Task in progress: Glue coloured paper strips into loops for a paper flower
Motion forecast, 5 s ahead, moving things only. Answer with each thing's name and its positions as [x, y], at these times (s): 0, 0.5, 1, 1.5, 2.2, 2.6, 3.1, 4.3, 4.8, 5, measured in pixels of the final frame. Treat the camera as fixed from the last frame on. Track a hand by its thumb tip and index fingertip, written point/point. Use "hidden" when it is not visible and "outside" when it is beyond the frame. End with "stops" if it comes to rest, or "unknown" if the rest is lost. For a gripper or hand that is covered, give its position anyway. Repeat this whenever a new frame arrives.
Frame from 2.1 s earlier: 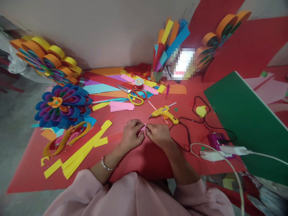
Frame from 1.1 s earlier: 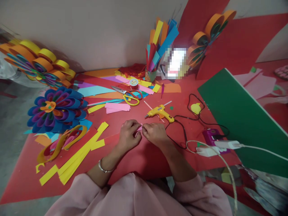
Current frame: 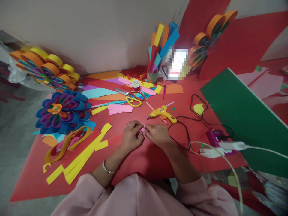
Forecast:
layered pink, red and yellow paper strips: [141, 130] [141, 130] [142, 130] [141, 130] [142, 129] [141, 130] [141, 130] [129, 137] [121, 138] [120, 138]
left hand: [141, 133]/[144, 127] [141, 133]/[144, 127] [142, 133]/[144, 127] [142, 131]/[144, 127] [142, 130]/[144, 127] [142, 130]/[145, 127] [142, 130]/[144, 127] [118, 131]/[121, 125] [92, 144]/[97, 141] [94, 142]/[99, 139]
right hand: [148, 128]/[148, 130] [147, 128]/[148, 130] [147, 128]/[148, 130] [147, 128]/[148, 130] [152, 135]/[146, 130] [150, 135]/[145, 129] [149, 135]/[145, 129] [154, 130]/[152, 120] [146, 136]/[142, 132] [147, 136]/[142, 132]

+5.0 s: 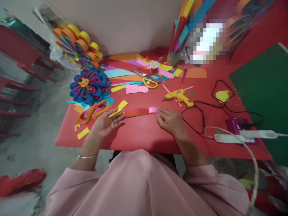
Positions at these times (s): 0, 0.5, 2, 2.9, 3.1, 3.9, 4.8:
layered pink, red and yellow paper strips: [136, 112] [144, 111] [151, 108] stops
yellow hot glue gun: [178, 95] [178, 95] [178, 95] [170, 98] stops
left hand: [114, 111]/[118, 111] [141, 108]/[140, 100] [152, 108]/[154, 105] [151, 108]/[153, 105] [151, 108]/[152, 105] [153, 110]/[154, 107] [153, 110]/[154, 107]
right hand: [160, 114]/[156, 111] [158, 114]/[154, 112] [178, 100]/[184, 95] [174, 103]/[176, 94] stops

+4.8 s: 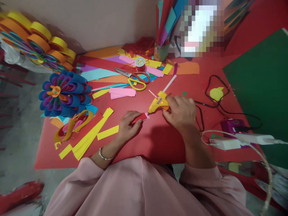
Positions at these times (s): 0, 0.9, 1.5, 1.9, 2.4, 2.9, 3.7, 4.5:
yellow hot glue gun: [160, 102] [160, 104] [160, 103] [159, 102] [159, 101] [164, 96] [164, 98] [166, 98]
right hand: [164, 107]/[166, 97] [166, 108]/[165, 99] [166, 107]/[165, 99] [165, 107]/[164, 98] [164, 106]/[165, 97] [165, 103]/[170, 95] [164, 102]/[172, 95] [153, 117]/[149, 117]

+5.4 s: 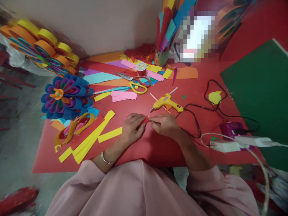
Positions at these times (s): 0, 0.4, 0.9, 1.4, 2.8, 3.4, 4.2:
right hand: [153, 122]/[148, 121] [152, 122]/[148, 122] [152, 122]/[148, 122] [153, 122]/[148, 121] [152, 120]/[152, 121] [152, 120]/[152, 121] [157, 115]/[156, 118]

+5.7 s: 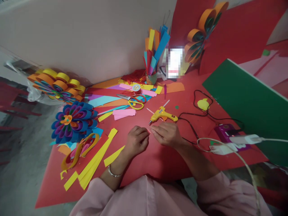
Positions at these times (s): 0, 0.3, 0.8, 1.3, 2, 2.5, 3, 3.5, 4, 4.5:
right hand: [153, 130]/[150, 129] [154, 129]/[151, 128] [154, 129]/[152, 127] [154, 129]/[151, 127] [155, 135]/[150, 134] stops

